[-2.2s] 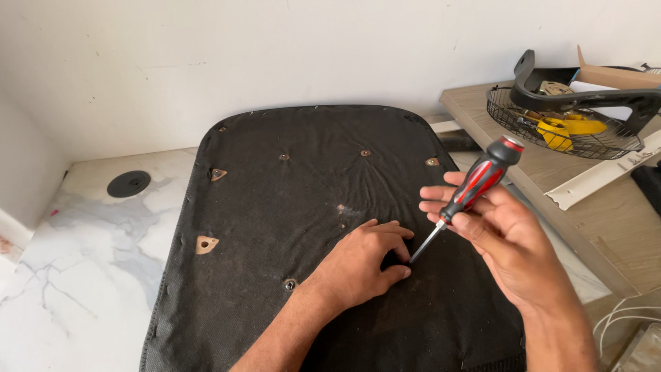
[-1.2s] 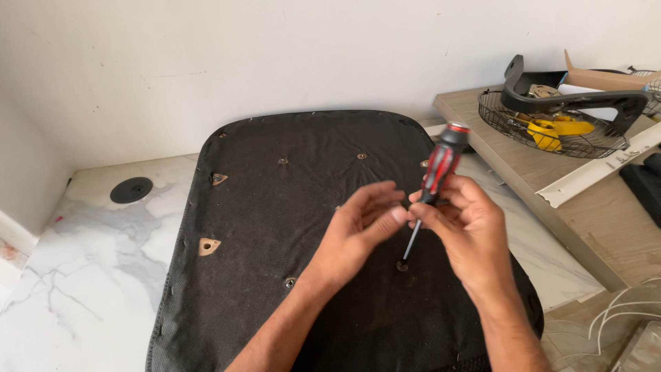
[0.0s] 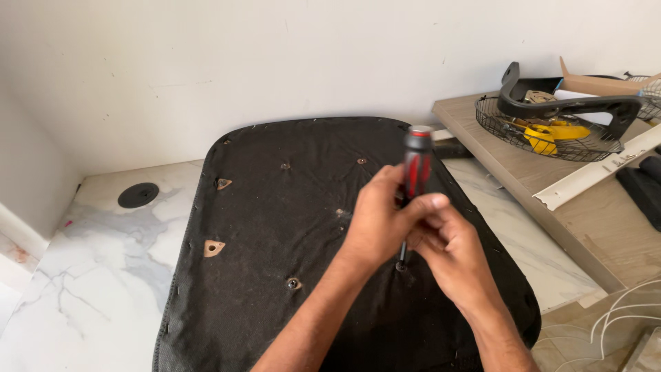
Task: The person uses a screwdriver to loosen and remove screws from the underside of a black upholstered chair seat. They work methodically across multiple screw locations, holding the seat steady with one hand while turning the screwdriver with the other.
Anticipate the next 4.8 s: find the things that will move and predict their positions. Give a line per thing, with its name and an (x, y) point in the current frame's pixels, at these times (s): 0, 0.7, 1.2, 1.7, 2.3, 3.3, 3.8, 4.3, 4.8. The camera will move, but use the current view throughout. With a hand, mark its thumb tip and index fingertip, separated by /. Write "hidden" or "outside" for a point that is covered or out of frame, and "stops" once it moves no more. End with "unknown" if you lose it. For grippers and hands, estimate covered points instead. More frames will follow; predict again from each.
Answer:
red and black screwdriver: (413, 186) (477, 214) (474, 223) (480, 235) (492, 259) (484, 251) (480, 246) (487, 245) (472, 235)
left hand: (442, 203)/(418, 190) (404, 271)/(404, 260) (391, 265)/(398, 260) (391, 268)/(397, 260) (388, 274)/(394, 272) (390, 274)/(401, 262) (394, 271)/(402, 262) stops
right hand: (408, 231)/(406, 209) (446, 227)/(469, 194) (451, 231)/(462, 209) (466, 243)/(474, 218) (475, 255)/(491, 243) (472, 247)/(490, 235) (468, 250)/(492, 236) (477, 247)/(502, 226) (455, 237)/(480, 222)

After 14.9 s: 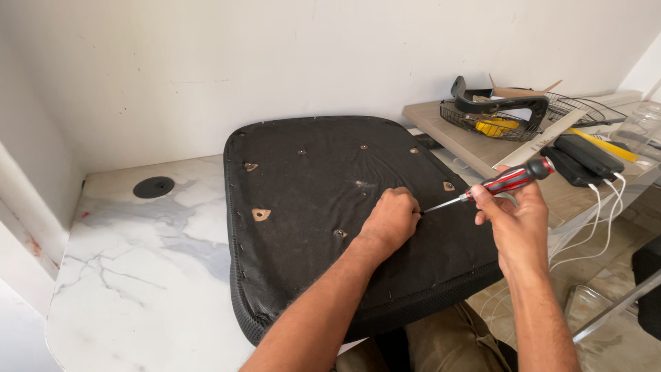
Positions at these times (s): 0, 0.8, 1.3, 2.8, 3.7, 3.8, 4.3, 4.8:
red and black screwdriver: (492, 186) (482, 170) (491, 175) (492, 176) (490, 175) (492, 177) (492, 177) (483, 171)
left hand: (416, 217)/(417, 212) (421, 217)/(415, 212) (428, 199)/(436, 193) (409, 214)/(415, 207) stops
right hand: (475, 190)/(496, 170) (473, 172)/(488, 156) (481, 173)/(496, 158) (479, 179)/(497, 165) (481, 181)/(494, 163) (482, 182)/(496, 164) (479, 176)/(493, 163) (476, 177)/(486, 164)

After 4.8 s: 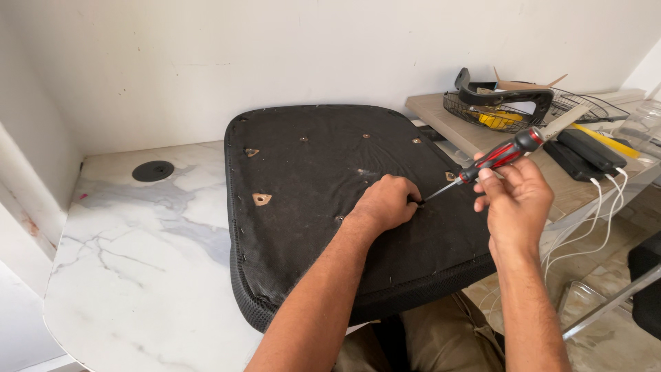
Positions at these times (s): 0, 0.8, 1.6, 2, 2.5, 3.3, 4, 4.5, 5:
red and black screwdriver: (486, 164) (492, 169) (494, 171) (491, 168) (494, 168) stops
right hand: (479, 170)/(489, 158) (477, 170)/(500, 152) (478, 168)/(497, 149) (478, 170)/(497, 153) (481, 169)/(502, 156) (486, 173)/(509, 154) (484, 176)/(506, 155) (482, 173)/(497, 155) (489, 172)/(507, 156)

